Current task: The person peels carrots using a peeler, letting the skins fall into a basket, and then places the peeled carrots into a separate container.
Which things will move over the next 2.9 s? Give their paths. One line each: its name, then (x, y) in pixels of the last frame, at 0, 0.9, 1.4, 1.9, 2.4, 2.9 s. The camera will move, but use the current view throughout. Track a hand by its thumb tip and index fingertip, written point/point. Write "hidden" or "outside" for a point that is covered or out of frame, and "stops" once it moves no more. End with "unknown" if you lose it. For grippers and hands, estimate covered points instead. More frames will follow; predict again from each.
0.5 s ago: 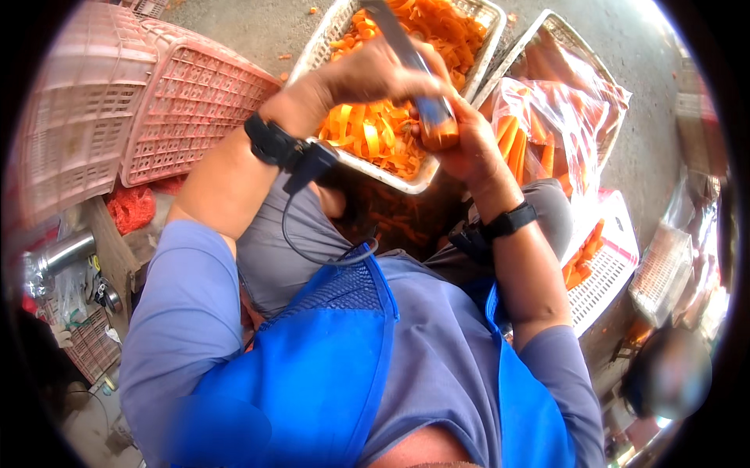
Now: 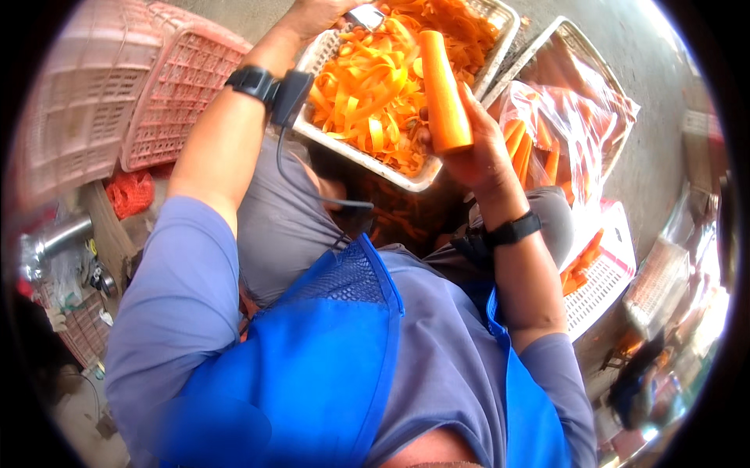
metal peeler: (361, 15) (380, 18) (401, 31) (415, 43) (367, 11) (386, 16)
large orange carrot: (444, 92) (442, 92) (435, 104) (445, 93) (440, 98) (446, 87)
left hand: (369, 0)/(372, 9) (387, 3)/(390, 12) (410, 22)/(412, 30) (428, 32)/(430, 36) outside/(376, 2) outside/(399, 7)

